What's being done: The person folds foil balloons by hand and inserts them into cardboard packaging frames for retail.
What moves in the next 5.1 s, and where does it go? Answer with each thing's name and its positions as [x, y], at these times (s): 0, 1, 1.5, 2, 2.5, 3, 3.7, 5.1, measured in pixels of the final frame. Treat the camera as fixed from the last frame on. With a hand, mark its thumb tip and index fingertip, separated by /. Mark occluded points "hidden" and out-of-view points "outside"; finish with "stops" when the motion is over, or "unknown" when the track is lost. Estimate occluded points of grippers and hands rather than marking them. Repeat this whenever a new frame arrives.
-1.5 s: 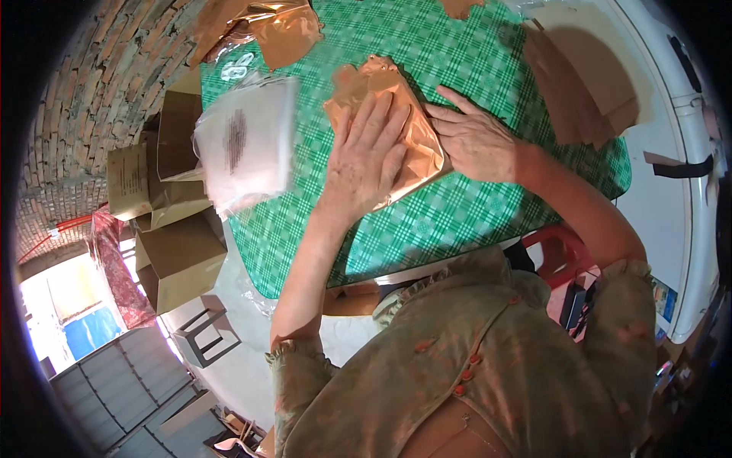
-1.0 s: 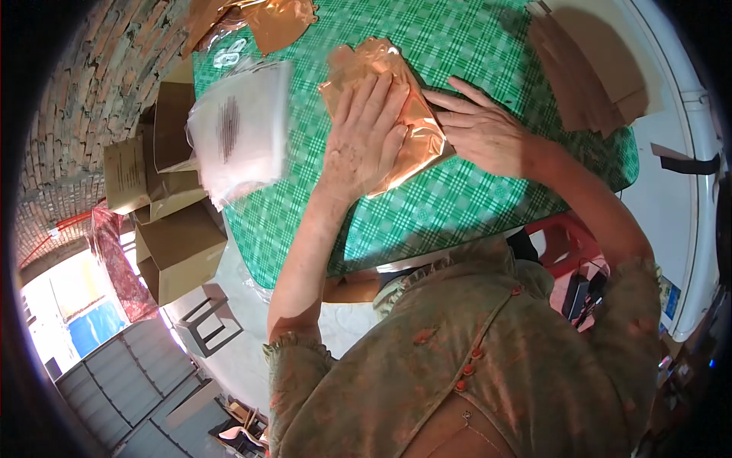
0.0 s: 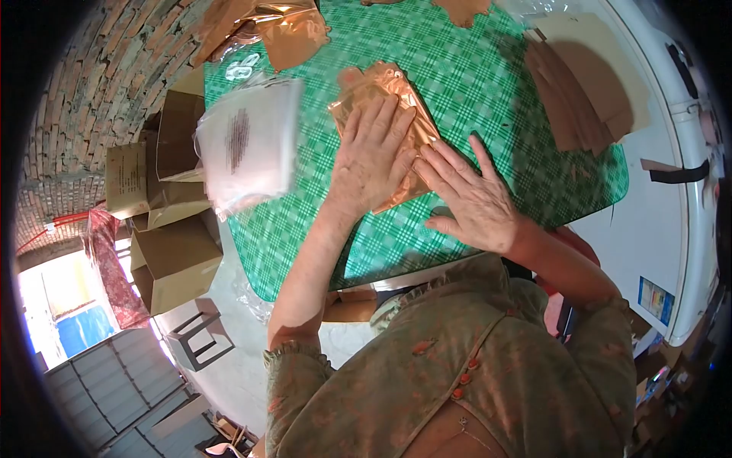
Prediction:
copper foil balloon: [389, 135] [391, 135] [392, 135] [396, 132] [383, 138] [420, 235] stops
left hand: [413, 152]/[410, 110] [406, 147]/[390, 102] [403, 145]/[376, 97] [383, 131]/[340, 86] [349, 171]/[347, 143] [408, 286]/[417, 263] [400, 278]/[405, 260] [402, 233]/[397, 187]
right hand: [427, 223]/[423, 163] [408, 98]/[391, 66] [388, 86]/[396, 61] [389, 84]/[407, 81] [414, 147]/[416, 118] [481, 253]/[463, 244] [473, 249]/[459, 236] [469, 257]/[458, 248]

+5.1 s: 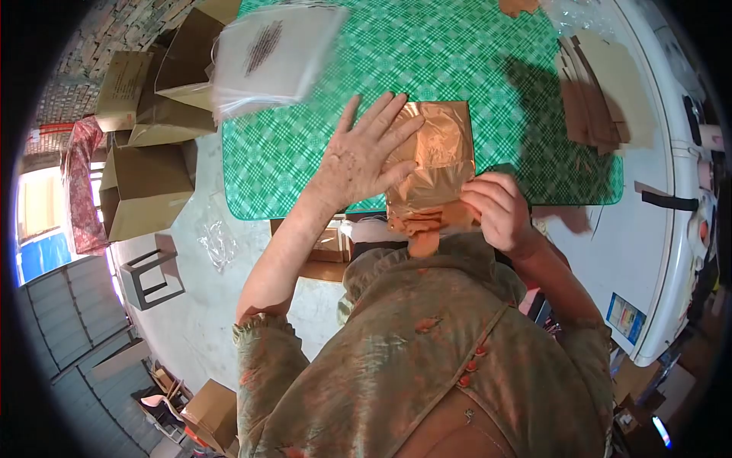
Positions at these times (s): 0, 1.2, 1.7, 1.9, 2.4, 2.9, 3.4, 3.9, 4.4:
copper foil balloon: [432, 166] [424, 147] stops
left hand: [413, 164]/[421, 117] [390, 180]/[380, 178] [403, 181]/[398, 155] [438, 215]/[445, 164] [447, 220]/[440, 151] [446, 220]/[436, 150] [446, 216]/[436, 148] [455, 205]/[450, 141] [433, 148]/[428, 96]
right hand: [472, 208]/[467, 193] [468, 170]/[474, 168] [469, 167]/[478, 151] [468, 164]/[478, 149] [465, 162]/[475, 148] [452, 191]/[467, 143] [435, 202]/[451, 143] [437, 200]/[452, 147] [438, 196]/[452, 144]

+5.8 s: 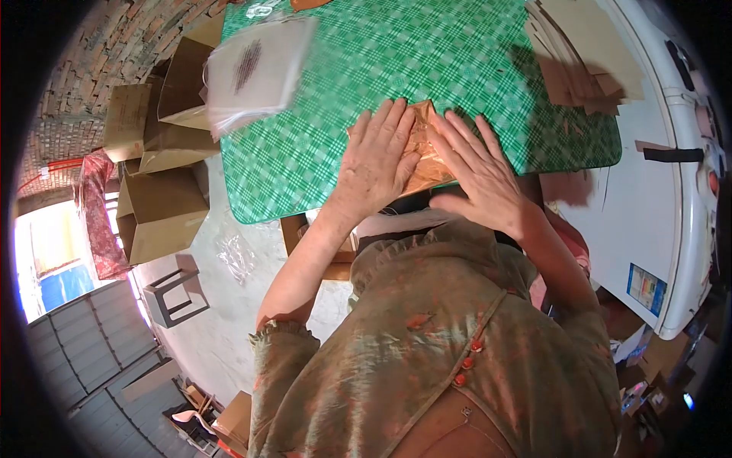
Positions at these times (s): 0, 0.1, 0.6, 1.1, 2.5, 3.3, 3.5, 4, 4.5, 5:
copper foil balloon: [406, 151] [403, 151] [406, 160] [404, 157] [404, 159] [403, 158] [402, 166] [371, 186] [373, 162] [376, 153]
cardboard backing card: hidden hidden hidden [595, 43] [583, 35] [575, 7] outside [389, 70] stops
coiled white ribbon: hidden hidden hidden hidden hidden hidden [264, 6] [264, 6] [254, 10] outside
left hand: [416, 155]/[411, 109] [416, 155]/[411, 109] [421, 175]/[413, 120] [395, 193]/[414, 164] [402, 195]/[416, 166] [394, 202]/[415, 164] [390, 205]/[412, 168] [347, 221]/[367, 177] [333, 189]/[359, 189] [332, 187]/[355, 189]
right hand: [436, 194]/[431, 133] [455, 202]/[439, 163] [456, 189]/[440, 169] [450, 195]/[448, 168] [552, 17]/outside outside outside [313, 18]/[316, 17] [267, 8]/[264, 12] outside

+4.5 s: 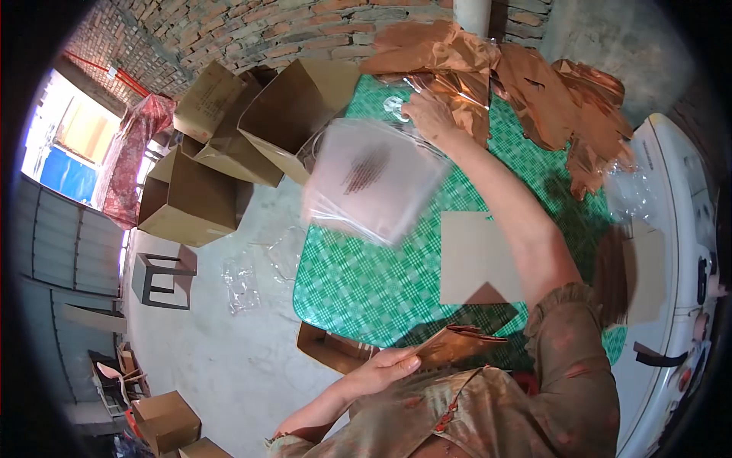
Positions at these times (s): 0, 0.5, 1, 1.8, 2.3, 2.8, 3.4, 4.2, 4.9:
copper foil balloon: [454, 347] [459, 341] [478, 343] [498, 311] [505, 270] [503, 262] [498, 262] stops
coiled white ribbon: [397, 108] [498, 165] [530, 260] [511, 273] hidden hidden hidden hidden hidden
left hand: [418, 358]/[432, 358] [417, 355]/[429, 357] [442, 345]/[440, 355] [487, 290]/[489, 293] [482, 240]/[485, 237] [481, 231]/[488, 232] [475, 237]/[472, 235] [459, 243]/[464, 227] [463, 222]/[461, 220]
right hand: [409, 114]/[404, 115] [513, 149]/[508, 146] [537, 244]/[534, 240] [528, 277]/[522, 280] [536, 235]/[531, 248] [533, 221]/[527, 232] [525, 223]/[527, 226] stops

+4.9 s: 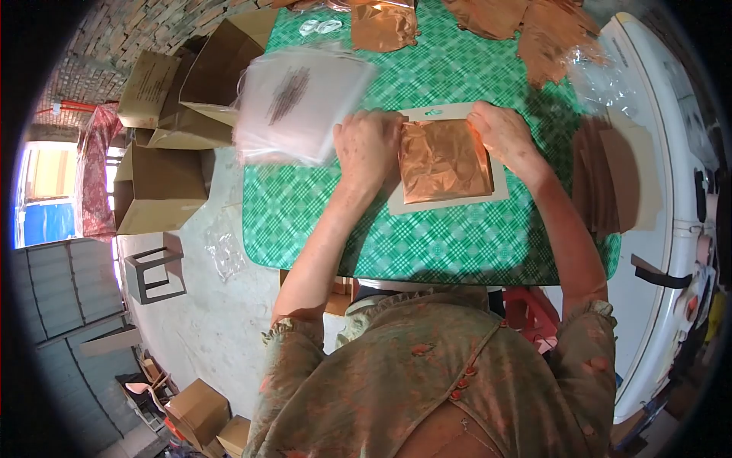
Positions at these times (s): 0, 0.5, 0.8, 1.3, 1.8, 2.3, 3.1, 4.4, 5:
copper foil balloon: [445, 160] [447, 161] [451, 159] [446, 159] [442, 159] [445, 161] [442, 249] [452, 264] [454, 269]
cardboard backing card: [444, 157] [445, 158] [445, 156] [444, 154] [440, 152] [442, 156] [440, 247] [450, 264] [450, 268]
left hand: [395, 123]/[394, 121] [398, 127]/[392, 122] [460, 156]/[460, 120] [470, 176]/[463, 129] [462, 170]/[461, 126] [459, 162]/[462, 124] [453, 252]/[469, 216] [459, 274]/[472, 237] [460, 276]/[478, 244]
right hand: [472, 115]/[479, 120] [470, 115]/[477, 118] [472, 117]/[478, 122] [477, 118]/[485, 118] [456, 174]/[469, 123] [473, 152]/[479, 113] [464, 298]/[484, 263] [473, 287]/[451, 274] [503, 296]/[513, 285]

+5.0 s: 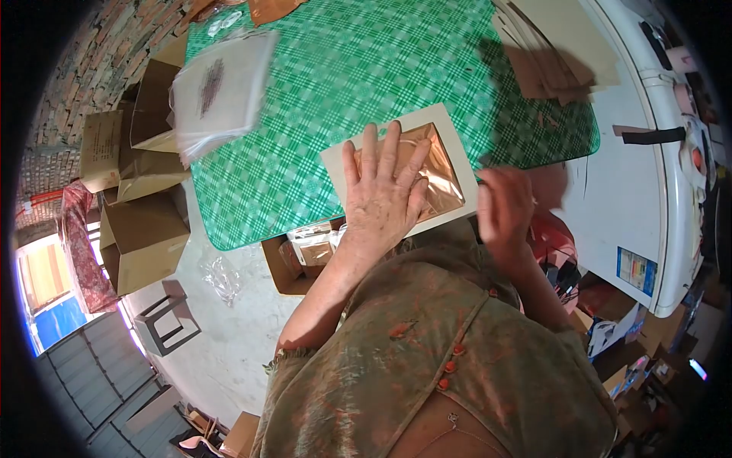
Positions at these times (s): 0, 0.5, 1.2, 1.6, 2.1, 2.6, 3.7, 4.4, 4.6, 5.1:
copper foil balloon: [409, 177] [406, 174] [406, 176] [406, 179] [418, 180] [418, 176] [477, 164] [473, 158] [478, 171] [441, 203]
cardboard backing card: [401, 174] [400, 171] [402, 175] [402, 178] [417, 178] [417, 173] [475, 163] [472, 157] [477, 167] [442, 199]
clear plastic bag: hidden hidden [215, 94] [215, 94] [216, 90] [219, 89] [332, 116] [332, 114] [335, 114] [343, 110]
left hand: [421, 185]/[424, 140] [424, 185]/[408, 133] [421, 182]/[406, 132] [417, 178]/[404, 133] [244, 88]/[231, 86] [240, 86]/[236, 90] [371, 140]/[360, 137] [381, 155]/[370, 144] [381, 150]/[367, 149] [385, 149]/[377, 143]
right hand: [477, 189]/[483, 172] [421, 200]/[437, 135] [432, 219]/[417, 226] [434, 190]/[415, 178] [438, 215]/[436, 190] [441, 210]/[435, 190] [485, 207]/[488, 182] [492, 185]/[488, 163] [492, 202]/[488, 185] [467, 230]/[457, 208]

